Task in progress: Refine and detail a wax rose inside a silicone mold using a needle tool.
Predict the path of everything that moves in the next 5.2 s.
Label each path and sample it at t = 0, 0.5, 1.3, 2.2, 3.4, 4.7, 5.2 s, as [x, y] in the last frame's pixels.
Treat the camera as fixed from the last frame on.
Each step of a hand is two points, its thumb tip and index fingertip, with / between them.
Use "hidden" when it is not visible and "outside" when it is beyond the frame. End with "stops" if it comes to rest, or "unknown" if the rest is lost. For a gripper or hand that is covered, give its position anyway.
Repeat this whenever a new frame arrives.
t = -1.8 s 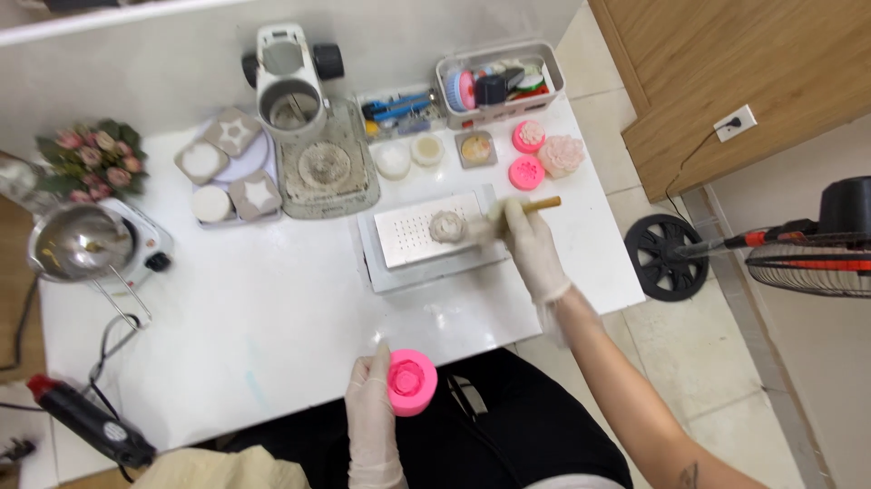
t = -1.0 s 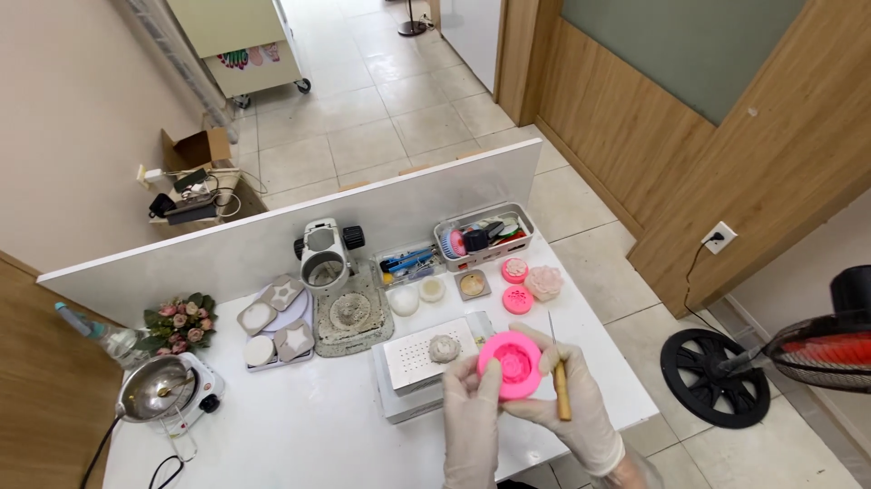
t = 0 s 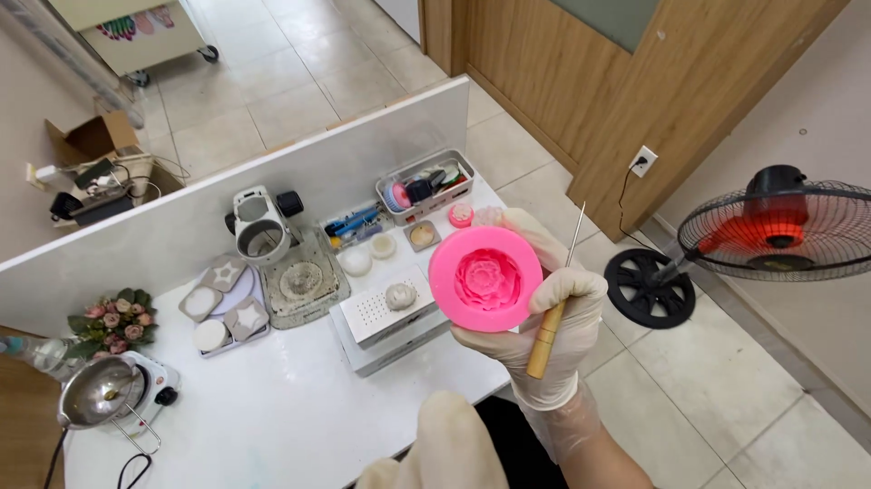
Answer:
large pink silicone rose mold: [485, 278] [436, 328] [395, 357] [399, 377] [423, 434] [473, 486] [456, 446]
needle tool with wooden handle: [555, 299] [516, 351] [468, 329] [472, 334] [462, 384] [511, 403] [485, 364]
left hand: [447, 348]/[394, 314] [363, 358]/[351, 317] [349, 336]/[365, 353] [333, 348]/[376, 323] [375, 413]/[433, 389] [440, 435]/[501, 445] [426, 405]/[478, 411]
right hand: [444, 313]/[525, 277] [424, 362]/[474, 334] [415, 344]/[439, 326] [424, 327]/[440, 337] [430, 395]/[449, 394] [490, 446]/[513, 415] [480, 421]/[488, 370]

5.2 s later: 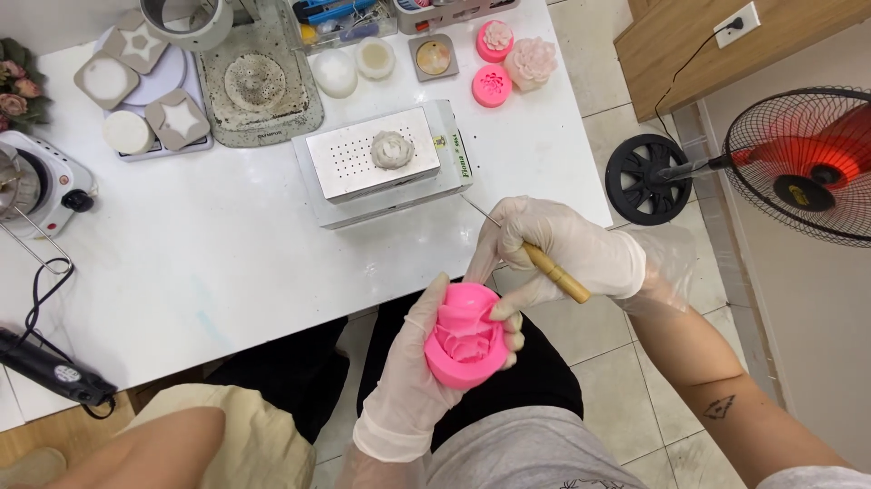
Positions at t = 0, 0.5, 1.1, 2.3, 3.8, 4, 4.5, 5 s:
large pink silicone rose mold: [465, 336] [469, 310] [413, 266] [398, 199] [389, 174] [388, 168] [381, 165] [381, 172]
needle tool with wooden handle: [529, 251] [497, 192] [512, 144] [449, 158] [448, 158] [446, 156] [449, 149] [442, 157]
left hand: [434, 277]/[497, 298] [443, 258]/[493, 285] [384, 226]/[432, 238] [381, 169]/[415, 173] [379, 154]/[400, 173] [383, 151]/[398, 169] [383, 150]/[388, 163] [376, 154]/[386, 165]
right hand: [503, 317]/[531, 259] [499, 151]/[492, 213] [517, 103]/[482, 137] [430, 152]/[436, 157] [432, 155]/[439, 152] [430, 153]/[435, 150] [435, 142]/[439, 146] [426, 151]/[432, 152]

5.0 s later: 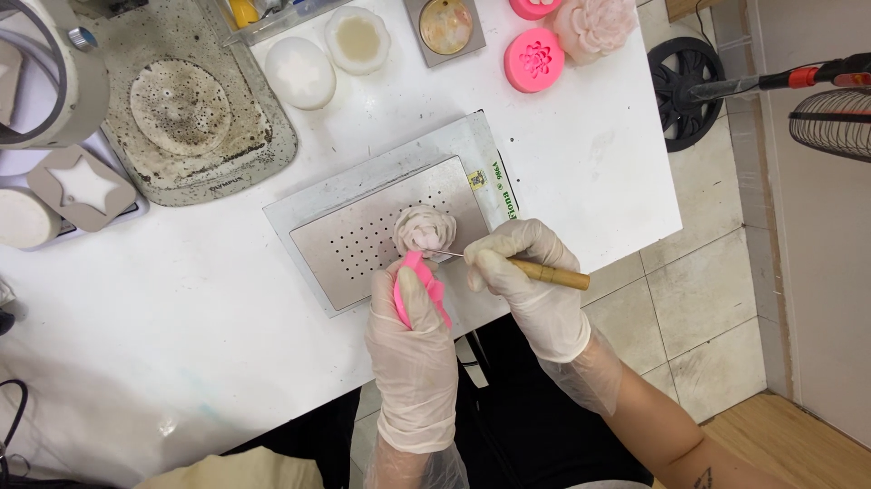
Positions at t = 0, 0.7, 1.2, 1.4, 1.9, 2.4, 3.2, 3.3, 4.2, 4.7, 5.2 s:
large pink silicone rose mold: [419, 289] [432, 329] [429, 294] [430, 291] [427, 289] [380, 353] outside outside outside outside [466, 455]
needle tool with wooden handle: [513, 266] [554, 299] [535, 291] [532, 288] [528, 279] [552, 300] outside outside outside outside outside
left hand: [412, 271]/[421, 264] [466, 343]/[424, 313] [475, 307]/[414, 298] [475, 304]/[417, 295] [469, 301]/[421, 281] [292, 342]/[394, 302] outside outside outside outside [398, 409]/[477, 392]
right hand: [487, 255]/[495, 255] [540, 297]/[537, 300] [517, 282]/[520, 283] [509, 278]/[518, 278] [503, 265]/[509, 267] [533, 288]/[535, 290] outside outside outside outside [515, 467]/[525, 462]

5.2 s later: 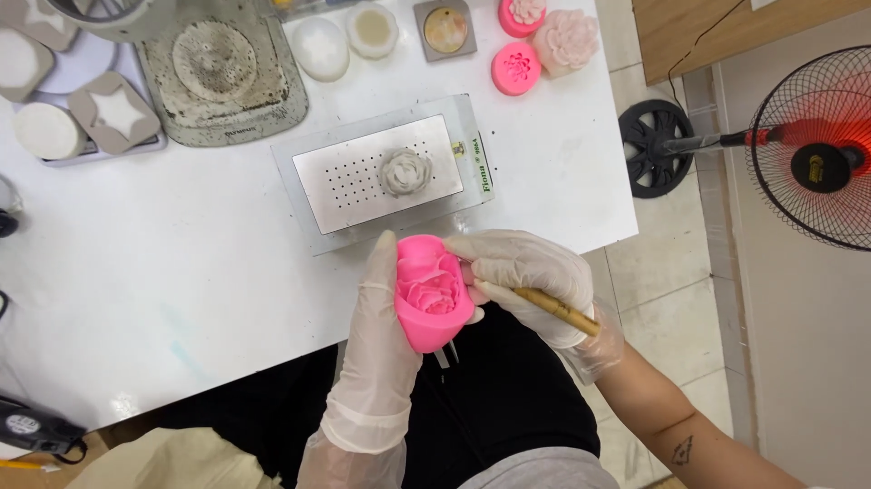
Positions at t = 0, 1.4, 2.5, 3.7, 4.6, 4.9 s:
large pink silicone rose mold: [433, 292] [405, 285] [404, 293] [384, 283] [395, 302] [389, 296]
needle tool with wooden handle: [529, 296] [506, 175] [494, 174] [463, 170] [481, 170] [483, 163]
left hand: [380, 236]/[446, 247] [359, 248]/[430, 260] [358, 258]/[430, 268] [340, 250]/[407, 259] [349, 268]/[417, 274] [342, 265]/[413, 270]
right hand: [472, 288]/[479, 270] [472, 164]/[469, 154] [441, 169]/[464, 143] [431, 170]/[447, 136] [444, 186]/[461, 119] [444, 178]/[458, 120]

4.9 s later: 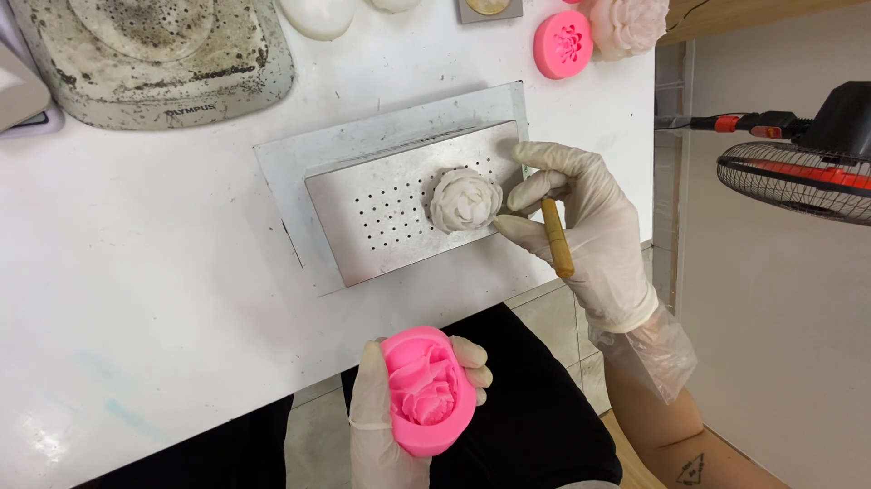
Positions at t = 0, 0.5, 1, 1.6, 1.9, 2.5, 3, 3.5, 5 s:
large pink silicone rose mold: [427, 390] [424, 388] [425, 392] [428, 405] [426, 412] [431, 469] outside outside outside
needle tool with wooden handle: [553, 221] [543, 218] [534, 233] [528, 246] [536, 247] [515, 367] outside outside outside
left hand: [360, 348]/[453, 350] [357, 348]/[446, 347] [360, 351]/[451, 355] [358, 356]/[457, 367] [357, 360]/[459, 374] [358, 422]/[456, 423] outside outside outside
right hand: [496, 231]/[522, 159] [504, 215]/[526, 179] [507, 218]/[524, 193] [506, 226]/[518, 207] [513, 227]/[524, 209] [491, 347]/[500, 337] outside outside outside

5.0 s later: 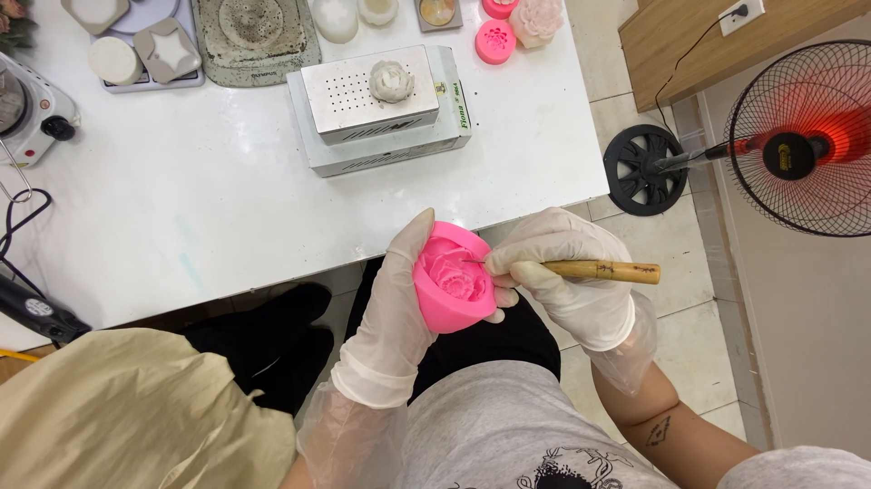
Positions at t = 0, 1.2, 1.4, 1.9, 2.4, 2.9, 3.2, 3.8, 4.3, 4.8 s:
large pink silicone rose mold: [453, 277] [438, 250] [425, 245] [409, 226] [411, 227] [410, 227] [421, 239] [435, 247] [444, 242] [455, 240]
needle tool with wooden handle: [565, 269] [555, 192] [527, 133] [467, 105] [468, 112] [509, 163] [501, 209] [517, 220] [526, 222] [533, 236]
left hand: [418, 213]/[480, 249] [407, 194]/[470, 229] [395, 197]/[451, 223] [381, 183]/[436, 204] [383, 185]/[437, 205] [379, 181]/[434, 205] [396, 187]/[447, 219] [414, 191]/[461, 225] [429, 186]/[471, 221] [442, 183]/[478, 216]
right hand: [512, 269]/[504, 262] [528, 183]/[515, 192] [508, 118]/[491, 127] [454, 87]/[441, 93] [451, 102]/[443, 102] [479, 159]/[469, 179] [467, 214]/[464, 223] [482, 226]/[473, 228] [483, 236]/[475, 226] [477, 247]/[480, 225]

